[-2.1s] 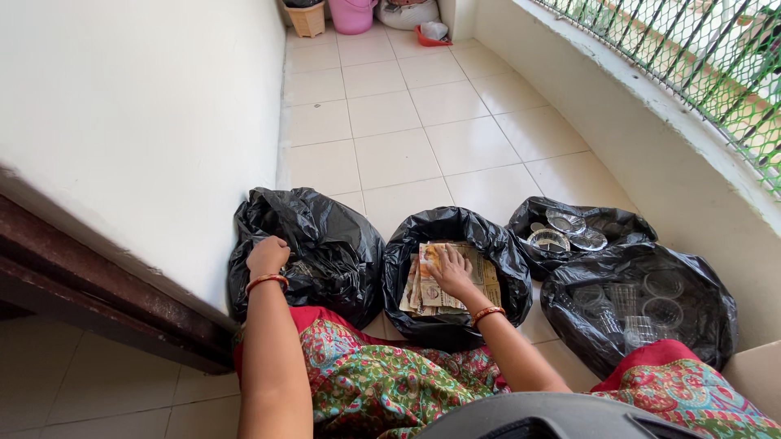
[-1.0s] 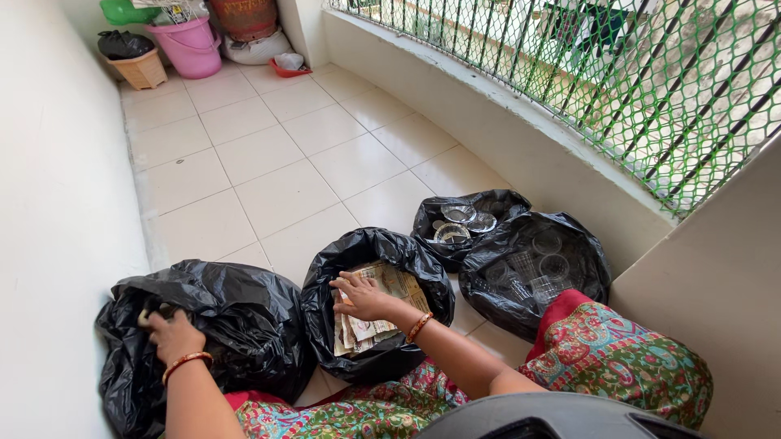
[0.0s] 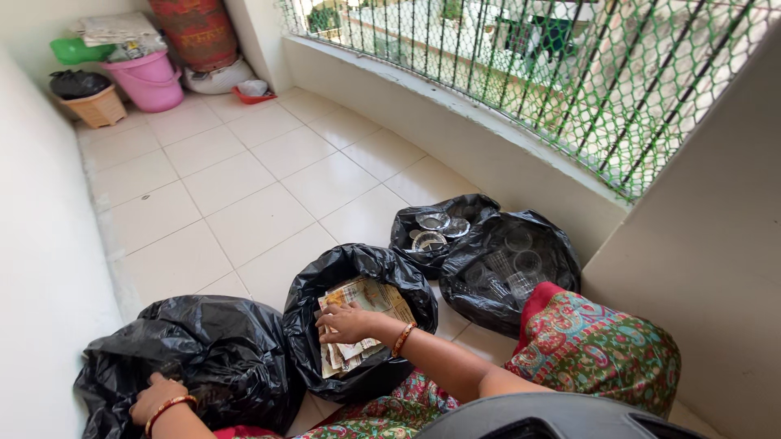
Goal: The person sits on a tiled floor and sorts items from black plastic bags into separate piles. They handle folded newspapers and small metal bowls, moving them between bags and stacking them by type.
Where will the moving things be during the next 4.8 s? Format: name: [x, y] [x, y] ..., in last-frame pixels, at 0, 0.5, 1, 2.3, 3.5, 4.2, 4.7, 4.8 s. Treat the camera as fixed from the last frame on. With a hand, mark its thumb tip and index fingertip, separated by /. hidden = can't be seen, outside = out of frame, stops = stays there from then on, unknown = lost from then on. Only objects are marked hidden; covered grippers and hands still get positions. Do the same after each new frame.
newspaper sheet with dark photo: hidden hidden [171, 355] [306, 311] [303, 285] [313, 304] [315, 329] [317, 332]
left hand: [179, 379]/[154, 379] [192, 382]/[161, 388] [131, 319]/[163, 346] [296, 301]/[301, 299] [293, 307]/[285, 283] [292, 303]/[289, 291] [296, 301]/[299, 287] [301, 302]/[305, 292]
right hand: [321, 342]/[318, 327] [322, 342]/[320, 328] [313, 339]/[308, 323] [323, 265]/[323, 264] [321, 268]/[323, 273] [323, 269]/[326, 270] [310, 283]/[312, 272] [308, 292]/[313, 284]

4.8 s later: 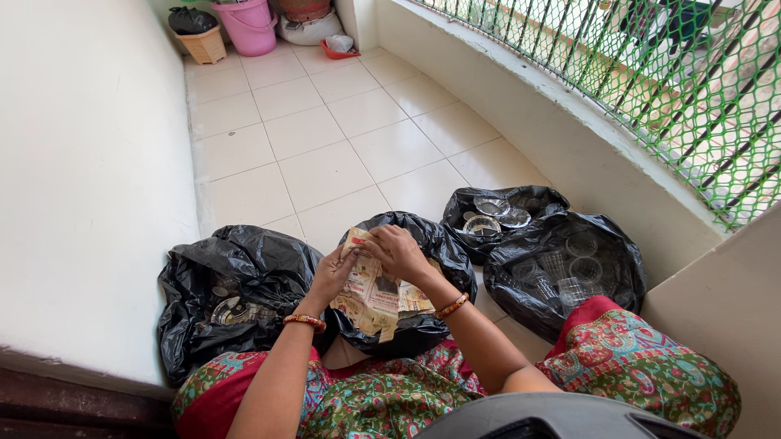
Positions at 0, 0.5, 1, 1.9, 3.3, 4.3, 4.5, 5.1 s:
newspaper sheet with dark photo: [367, 284] [361, 269] [353, 256] [362, 255] [388, 269] [389, 273] [388, 276] [394, 280]
left hand: [357, 253]/[362, 245] [352, 264]/[347, 262] [315, 236]/[321, 237] [316, 232]/[324, 248] [365, 295]/[364, 270] [362, 302]/[362, 285] [361, 298]/[361, 284] [298, 251]/[297, 241]
right hand: [368, 244]/[373, 238] [385, 232]/[388, 230] [385, 229]/[386, 224] [399, 222]/[395, 219] [418, 267]/[410, 252] [407, 273]/[412, 250] [387, 273]/[397, 251] [385, 300]/[387, 276]

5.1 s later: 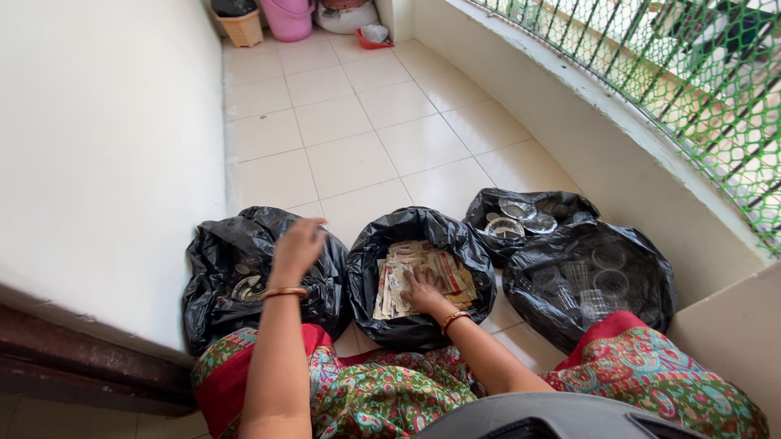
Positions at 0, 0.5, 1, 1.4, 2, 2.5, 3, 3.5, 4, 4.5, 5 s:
yellow and red newspaper sheet: hidden hidden hidden hidden [258, 261] [263, 270] [274, 260] [252, 255] [336, 285] [438, 233] [417, 232]
left hand: [323, 236]/[322, 226] [268, 289]/[261, 279] [289, 281]/[275, 265] [266, 260]/[239, 248] [244, 248]/[224, 259] [242, 259]/[227, 240] [277, 263]/[270, 264] [255, 255]/[239, 254] [334, 267]/[330, 256] [425, 242]/[419, 238] [388, 227]/[390, 223]
right hand: [401, 293]/[405, 269] [398, 250]/[406, 223] [384, 263]/[387, 233] [384, 267]/[384, 240] [383, 272]/[382, 250] [383, 276]/[382, 257] [379, 280]/[380, 264] [383, 277]/[383, 259] [371, 277]/[369, 246] [449, 215]/[452, 212] [454, 224]/[452, 211]

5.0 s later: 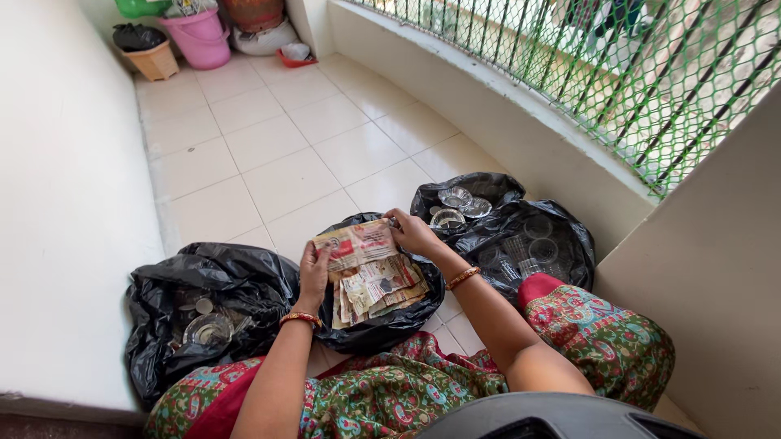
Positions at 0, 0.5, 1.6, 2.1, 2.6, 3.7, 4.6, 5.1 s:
yellow and red newspaper sheet: [356, 244] [349, 247] [352, 239] [357, 246] [361, 266] [367, 235] [363, 254] [364, 266]
left hand: [327, 245]/[329, 240] [314, 245]/[321, 247] [331, 251]/[326, 251] [331, 251]/[329, 248] [346, 261]/[343, 258] [359, 266]/[329, 236] [339, 251]/[333, 241] [360, 266]/[352, 257]
right hand: [390, 229]/[387, 217] [385, 240]/[377, 214] [385, 215]/[382, 219] [379, 222]/[379, 208] [364, 240]/[368, 226] [389, 220]/[382, 215] [370, 232]/[369, 230] [366, 236]/[364, 229]

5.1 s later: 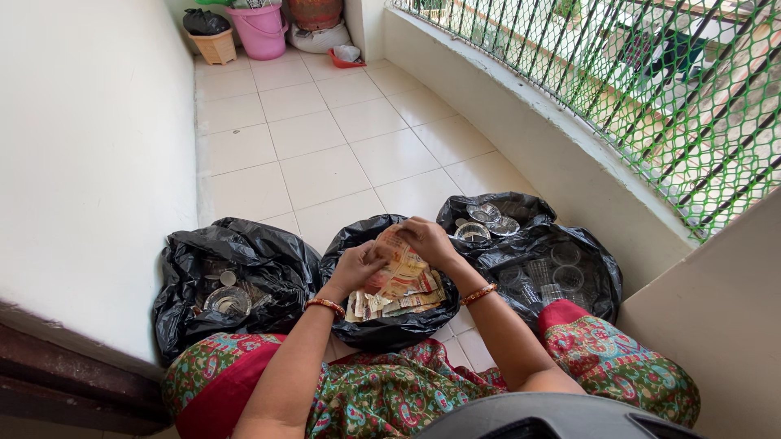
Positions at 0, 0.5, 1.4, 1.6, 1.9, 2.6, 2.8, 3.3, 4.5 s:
yellow and red newspaper sheet: [393, 262] [392, 269] [385, 277] [388, 278] [385, 280] [387, 285] [384, 290] stops
left hand: [389, 262]/[382, 253] [359, 256]/[362, 257] [409, 285]/[405, 265] [409, 294]/[402, 269] [408, 297]/[401, 269] [383, 293]/[367, 268] [373, 270]/[370, 257] [218, 298]/[220, 295] [236, 285]/[229, 278]
right hand: [400, 234]/[399, 227] [413, 237]/[417, 236] [418, 269]/[420, 269] [423, 264]/[425, 259] [398, 287]/[397, 266] [400, 290]/[405, 263] [401, 286]/[403, 262] [396, 285]/[400, 268] [396, 294]/[397, 280]

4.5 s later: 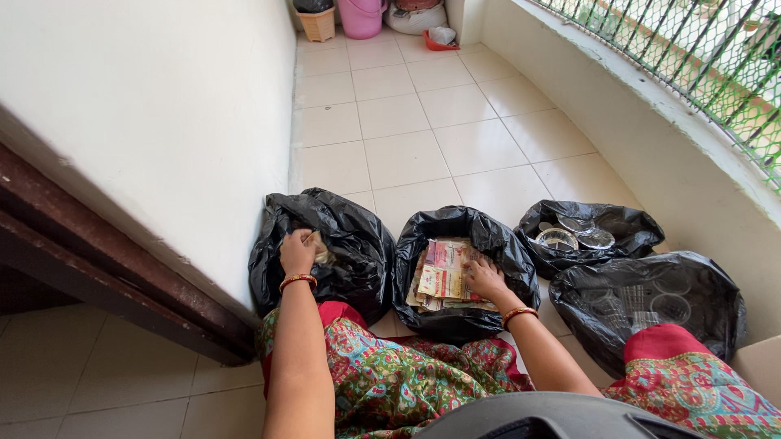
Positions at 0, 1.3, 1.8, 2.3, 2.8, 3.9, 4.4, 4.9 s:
left hand: [315, 241]/[310, 234] [310, 265]/[300, 267] [312, 266]/[304, 273] [301, 252]/[291, 257] [291, 221]/[279, 225] [353, 259]/[346, 234] [330, 249]/[314, 249] [350, 254]/[336, 239]

